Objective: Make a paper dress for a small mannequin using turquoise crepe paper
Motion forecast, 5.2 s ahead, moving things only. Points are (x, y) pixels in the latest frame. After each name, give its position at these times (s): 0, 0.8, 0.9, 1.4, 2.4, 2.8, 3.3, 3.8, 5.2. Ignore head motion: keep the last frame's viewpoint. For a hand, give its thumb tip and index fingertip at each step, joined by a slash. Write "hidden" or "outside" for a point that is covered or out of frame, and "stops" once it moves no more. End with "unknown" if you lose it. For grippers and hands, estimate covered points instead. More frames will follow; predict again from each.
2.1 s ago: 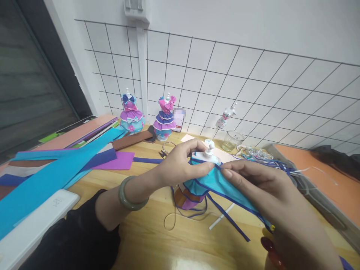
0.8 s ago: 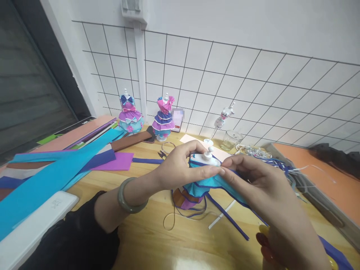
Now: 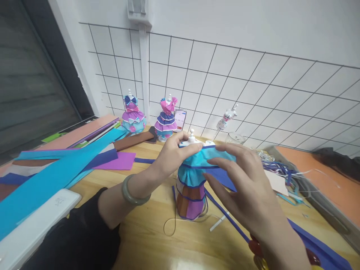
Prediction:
small mannequin in tiered paper dress: (191, 185) (191, 194) (192, 194) (194, 187) (194, 191) (195, 192) (194, 192) (196, 191) (191, 188)
turquoise crepe strip with navy edges: (208, 157) (201, 158) (201, 159) (209, 169) (218, 183) (217, 185) (217, 183) (220, 180) (221, 181)
left hand: (204, 144)/(195, 145) (204, 145)/(196, 148) (205, 145)/(197, 148) (212, 156)/(207, 154) (208, 172)/(206, 161) (208, 177)/(211, 166) (207, 176)/(210, 166) (212, 172)/(216, 161) (217, 167)/(206, 155)
right hand: (211, 173)/(209, 163) (207, 174)/(197, 171) (205, 175)/(194, 171) (218, 166)/(217, 153) (218, 174)/(219, 175) (217, 172)/(218, 175) (217, 173)/(213, 172) (222, 171)/(219, 172) (221, 170)/(218, 170)

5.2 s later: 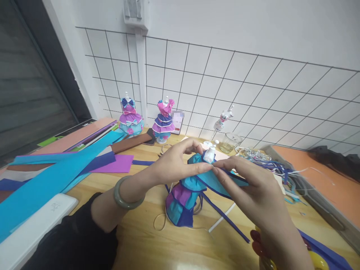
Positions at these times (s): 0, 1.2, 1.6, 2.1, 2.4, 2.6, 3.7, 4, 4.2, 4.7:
turquoise crepe strip with navy edges: (217, 181) (217, 177) (217, 176) (215, 174) (214, 174) (214, 175) (215, 176) (213, 176) (218, 175) (217, 174)
left hand: (213, 168)/(203, 156) (209, 168)/(205, 157) (208, 163)/(209, 156) (207, 159)/(208, 152) (208, 159)/(209, 152) (208, 159)/(209, 152) (210, 161)/(210, 154) (207, 158)/(206, 154) (205, 155)/(205, 152) (207, 160)/(208, 155)
right hand: (217, 170)/(214, 171) (218, 167)/(217, 166) (218, 165)/(215, 167) (215, 164)/(213, 164) (215, 165)/(213, 168) (215, 165)/(211, 167) (214, 163)/(215, 163) (215, 165)/(217, 162) (220, 166)/(221, 161) (220, 163)/(222, 169)

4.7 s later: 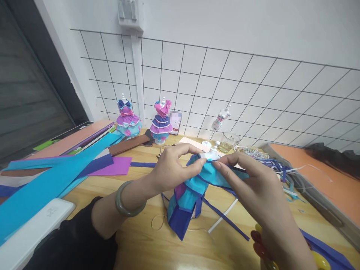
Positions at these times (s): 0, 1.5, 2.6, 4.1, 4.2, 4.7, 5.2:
small mannequin in tiered paper dress: (189, 193) (190, 193) (190, 189) (192, 187) (193, 187) (196, 182) (201, 187)
turquoise crepe strip with navy edges: (215, 175) (214, 175) (213, 170) (221, 173) (222, 173) (224, 172) (224, 170)
left hand: (204, 161)/(205, 156) (207, 163)/(200, 155) (199, 145)/(211, 152) (198, 163)/(198, 166) (197, 163)/(197, 166) (198, 164)/(202, 164) (206, 165)/(214, 162)
right hand: (217, 163)/(220, 169) (214, 162)/(216, 163) (214, 160)/(208, 158) (213, 152)/(221, 161) (214, 152)/(223, 162) (218, 151)/(220, 156) (225, 161)/(224, 156)

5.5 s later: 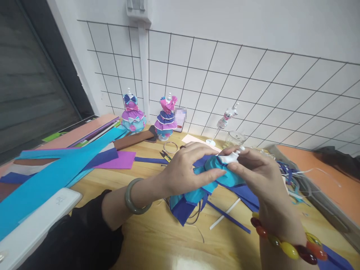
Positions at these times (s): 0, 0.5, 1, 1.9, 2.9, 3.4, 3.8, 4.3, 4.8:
small mannequin in tiered paper dress: (201, 187) (196, 185) (194, 187) (202, 163) (206, 186) (205, 185) (204, 187) (199, 190) (197, 181)
turquoise crepe strip with navy edges: (226, 175) (227, 178) (220, 173) (221, 149) (217, 153) (217, 152) (215, 156) (212, 163) (205, 154)
left hand: (223, 171)/(223, 156) (212, 162)/(215, 154) (211, 162)/(217, 152) (228, 184)/(226, 151) (211, 167)/(212, 166) (206, 163)/(212, 164) (211, 159)/(218, 154) (216, 159)/(216, 159) (209, 150)/(206, 149)
right hand: (226, 164)/(225, 157) (231, 156)/(217, 148) (219, 164)/(216, 151) (237, 152)/(231, 153) (238, 147)/(231, 148) (236, 147)/(229, 148) (234, 149)/(226, 152) (230, 154)/(222, 154) (223, 157)/(219, 148)

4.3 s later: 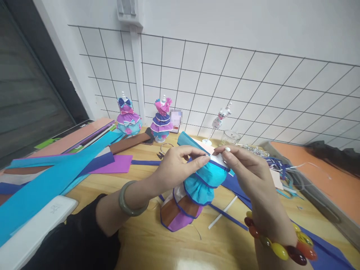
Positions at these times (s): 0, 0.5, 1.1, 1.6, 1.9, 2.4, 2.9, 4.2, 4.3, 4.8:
small mannequin in tiered paper dress: (195, 191) (193, 182) (193, 182) (195, 181) (195, 182) (195, 183) (195, 183) (184, 171) (183, 170) (182, 169)
turquoise crepe strip with navy edges: (206, 164) (199, 155) (200, 156) (201, 156) (201, 156) (201, 156) (202, 156) (207, 159) (208, 157) (213, 159)
left hand: (210, 159)/(210, 159) (203, 150)/(201, 149) (204, 151)/(202, 151) (204, 152)/(202, 151) (204, 152)/(202, 150) (201, 149)/(198, 150) (201, 150)/(199, 150) (198, 154)/(202, 144) (195, 151)/(199, 142) (195, 149)/(197, 140)
right hand: (223, 154)/(215, 154) (217, 157)/(213, 148) (216, 160)/(216, 143) (217, 160)/(217, 144) (217, 159)/(216, 144) (220, 151)/(216, 143) (217, 155)/(215, 148) (219, 157)/(210, 155) (222, 155)/(216, 153) (214, 157)/(214, 156)

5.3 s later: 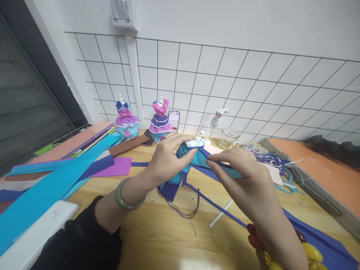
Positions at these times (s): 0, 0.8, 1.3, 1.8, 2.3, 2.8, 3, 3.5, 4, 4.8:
small mannequin in tiered paper dress: (181, 169) (178, 159) (163, 141) (151, 141) (154, 147) (166, 157) (167, 156) (160, 147) (169, 150) (168, 151)
turquoise crepe strip with navy edges: (211, 163) (201, 143) (179, 115) (169, 115) (167, 114) (174, 119) (175, 121) (177, 125) (190, 132) (190, 135)
small black and yellow snips: hidden hidden hidden hidden (189, 161) (206, 156) (208, 161) (204, 160) (203, 163) (203, 164)
left hand: (194, 149)/(198, 141) (186, 137)/(182, 132) (162, 118)/(158, 115) (152, 113)/(148, 110) (151, 112)/(148, 111) (160, 117)/(157, 122) (161, 117)/(159, 121) (164, 121)/(162, 119) (175, 129)/(172, 121) (179, 134)/(173, 112)
right hand: (212, 163)/(209, 162) (253, 143)/(250, 135) (203, 169)/(201, 170) (171, 167)/(169, 168) (192, 160)/(188, 158) (213, 159)/(208, 159) (217, 162)/(210, 162) (212, 161)/(204, 160) (211, 162)/(202, 162) (212, 165)/(202, 162)

